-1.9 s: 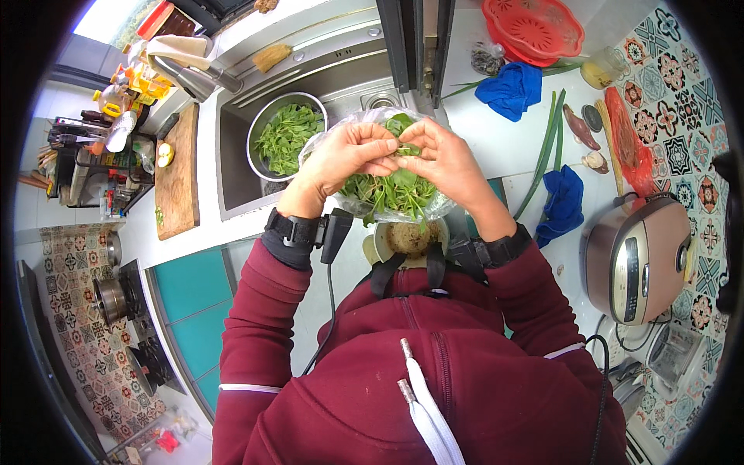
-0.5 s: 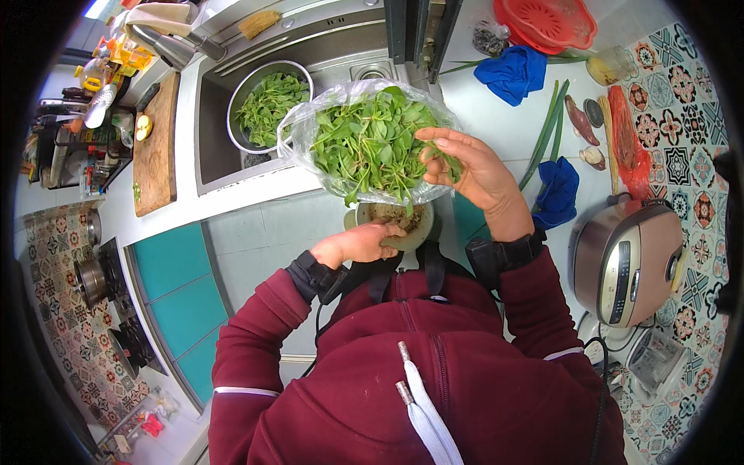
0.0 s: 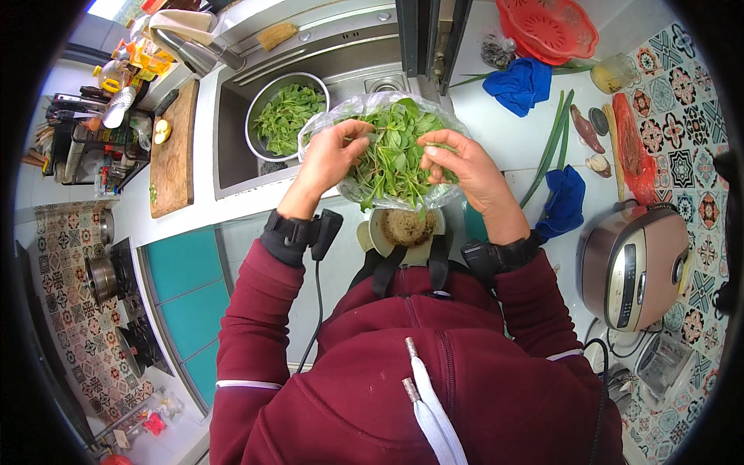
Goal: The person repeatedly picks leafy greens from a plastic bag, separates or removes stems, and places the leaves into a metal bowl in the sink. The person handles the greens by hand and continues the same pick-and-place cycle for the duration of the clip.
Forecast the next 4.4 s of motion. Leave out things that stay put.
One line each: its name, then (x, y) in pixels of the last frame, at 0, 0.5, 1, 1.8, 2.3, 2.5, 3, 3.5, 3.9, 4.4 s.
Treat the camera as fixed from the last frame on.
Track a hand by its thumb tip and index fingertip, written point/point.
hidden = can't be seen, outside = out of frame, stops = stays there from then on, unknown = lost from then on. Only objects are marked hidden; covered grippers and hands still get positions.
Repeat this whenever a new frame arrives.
bunch of leafy greens: (442, 160) (411, 135) (432, 131) (445, 138) (450, 126) (429, 124) (457, 128) (472, 132) (464, 138) (432, 143)
left hand: (368, 142)/(369, 137) (389, 129)/(388, 129) (382, 129)/(382, 130) (373, 144)/(377, 138) (392, 130)/(387, 125) (397, 124)/(392, 125) (382, 144)/(380, 139) (395, 174)/(399, 169) (384, 140)/(385, 133) (389, 134)/(393, 127)
right hand: (429, 150)/(419, 144) (392, 141)/(406, 128) (414, 142)/(421, 128) (428, 132)/(421, 126) (433, 121)/(429, 109) (405, 122)/(397, 97) (437, 127)/(431, 112) (472, 113)/(465, 97) (460, 120)/(454, 103) (404, 145)/(406, 133)

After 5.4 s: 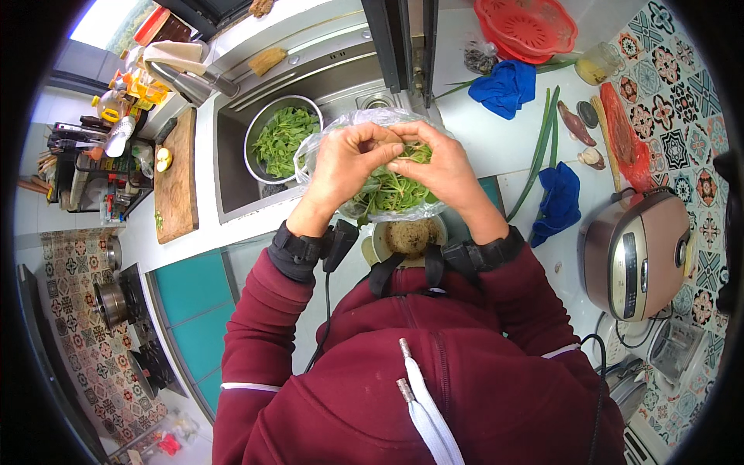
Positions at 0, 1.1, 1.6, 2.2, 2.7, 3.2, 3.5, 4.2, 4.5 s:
bunch of leafy greens: (416, 153) (449, 147) (412, 136) (446, 134) (450, 140) (410, 148) (419, 149) (429, 152) (432, 155)
left hand: (397, 148)/(395, 141) (395, 172)/(396, 166) (389, 133)/(387, 132) (382, 170)/(385, 162) (385, 155)/(388, 144) (384, 149)/(384, 142) (367, 146)/(370, 144) (388, 230)/(391, 220) (377, 187)/(374, 184)
right hand: (393, 163)/(394, 136) (427, 146)/(428, 137) (390, 147)/(399, 129) (425, 133)/(430, 124) (428, 140)/(427, 131) (389, 156)/(402, 140) (403, 153)/(415, 142) (407, 156)/(409, 145) (411, 159)/(412, 149)

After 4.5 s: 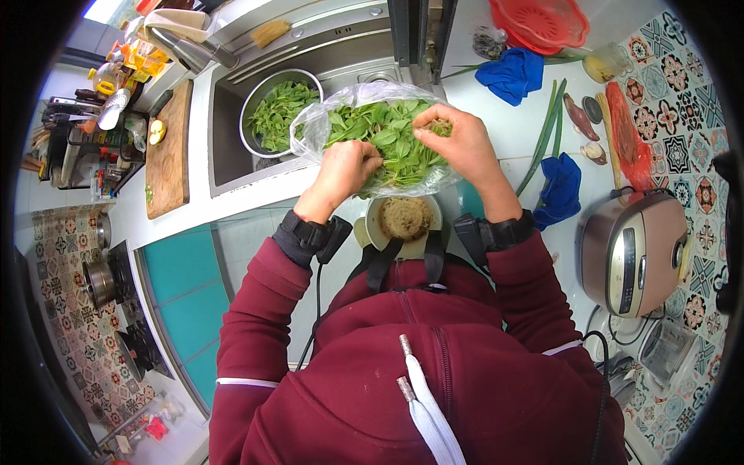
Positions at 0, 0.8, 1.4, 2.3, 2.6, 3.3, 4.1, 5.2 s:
bunch of leafy greens: (438, 130) (437, 116) (462, 106) (417, 134) (418, 135) (451, 116) (250, 122) hidden
left hand: (378, 162)/(375, 158) (372, 156)/(365, 145) (372, 156)/(369, 151) (377, 138)/(375, 132) (381, 138)/(381, 132) (388, 235)/(411, 223) (353, 229)/(355, 227) (383, 209)/(372, 213)
right hand: (417, 133)/(418, 123) (417, 120)/(424, 114) (445, 100)/(453, 99) (396, 146)/(399, 138) (398, 145)/(404, 140) (436, 90)/(433, 95) (249, 98)/(240, 77) (395, 157)/(389, 134)

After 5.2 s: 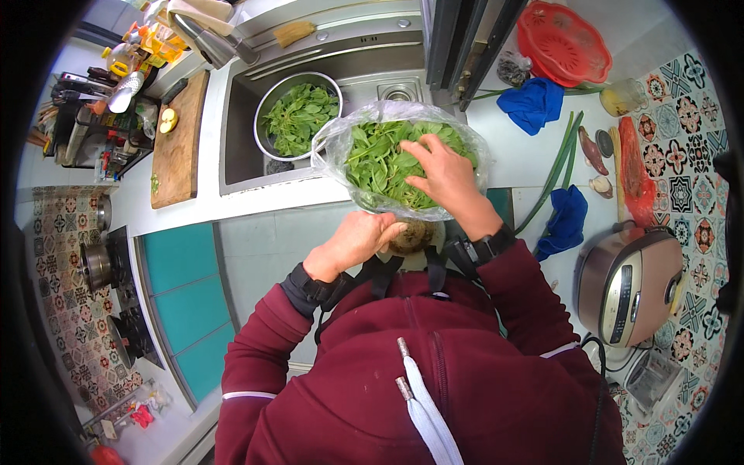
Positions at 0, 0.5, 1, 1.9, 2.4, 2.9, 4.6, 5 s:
bunch of leafy greens: hidden (455, 156) (450, 157) (451, 169) (448, 167) (446, 163) (474, 186) (481, 185)
left hand: (397, 228)/(386, 230) (398, 173)/(397, 158) (402, 157)/(399, 154) (403, 189)/(399, 189) (428, 155)/(425, 159) (415, 143)/(417, 150) (439, 170)/(422, 154) (445, 141)/(437, 138)
right hand: (414, 178)/(411, 155) (443, 160)/(451, 149) (438, 160)/(447, 137) (437, 160)/(438, 145) (436, 165)/(441, 143) (436, 165)/(438, 150) (470, 146)/(463, 138) (475, 147)/(469, 138)

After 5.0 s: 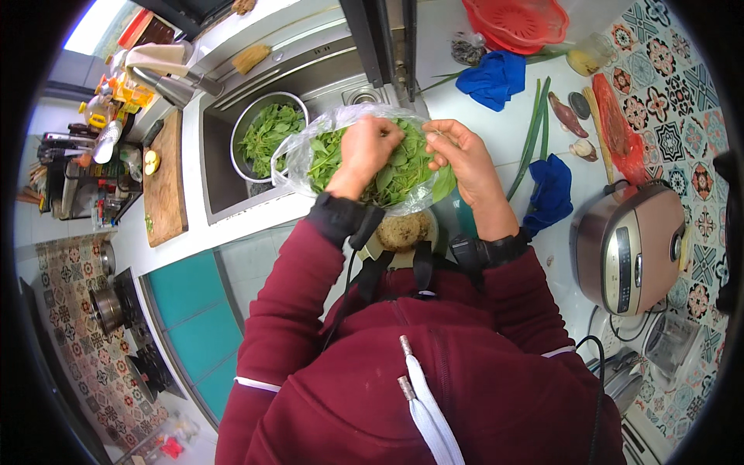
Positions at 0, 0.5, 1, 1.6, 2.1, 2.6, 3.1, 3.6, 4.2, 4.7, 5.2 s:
bunch of leafy greens: (442, 172) (446, 167) (409, 161) (443, 155) (457, 169) (421, 174) (403, 168) (405, 172) (440, 168) (447, 169) (401, 170)
left hand: (403, 135)/(396, 133) (406, 143)/(398, 140) (375, 140)/(374, 133) (379, 177)/(379, 171) (386, 173)/(389, 170) (362, 151)/(365, 145) (354, 151)/(354, 138) (373, 147)/(371, 145) (392, 223)/(387, 216) (393, 178)/(391, 174) (364, 158)/(364, 144)
right hand: (427, 135)/(422, 128) (430, 129)/(426, 122) (377, 154)/(385, 135) (411, 140)/(410, 122) (451, 123)/(442, 116) (391, 163)/(387, 142) (376, 165)/(377, 151) (375, 157)/(376, 149) (416, 139)/(411, 131) (424, 135)/(420, 135) (374, 173)/(379, 153)

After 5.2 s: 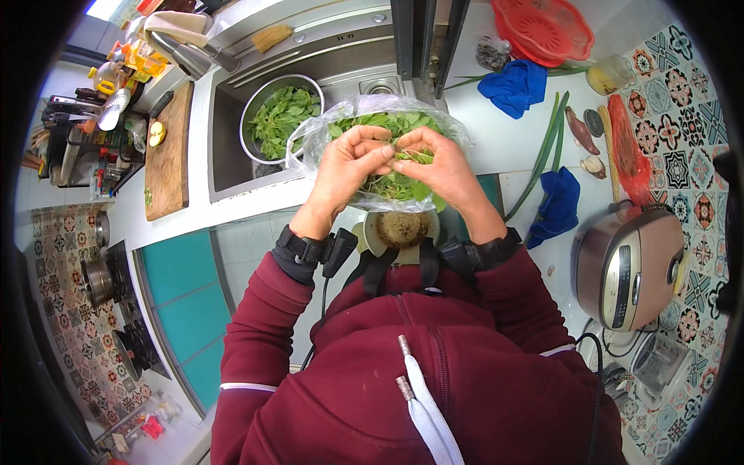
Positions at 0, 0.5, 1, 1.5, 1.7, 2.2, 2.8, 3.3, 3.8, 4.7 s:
bunch of leafy greens: (421, 165) (420, 170) (428, 169) (455, 183) (459, 182) (455, 181) (420, 145) (448, 160) (441, 163) (419, 165)
left hand: (385, 148)/(386, 135) (389, 160)/(390, 151) (379, 165)/(376, 161) (352, 171)/(354, 153) (349, 164)/(345, 141) (350, 153)/(350, 140) (342, 124)/(346, 116) (368, 181)/(369, 167) (369, 174)/(365, 171) (388, 164)/(382, 161)
right hand: (394, 165)/(400, 146) (402, 171)/(403, 147) (413, 173)/(414, 166) (442, 144)/(437, 142) (452, 140)/(449, 142) (436, 149)/(432, 143) (397, 143)/(399, 133) (424, 143)/(424, 142) (416, 150)/(418, 150) (400, 170)/(405, 161)

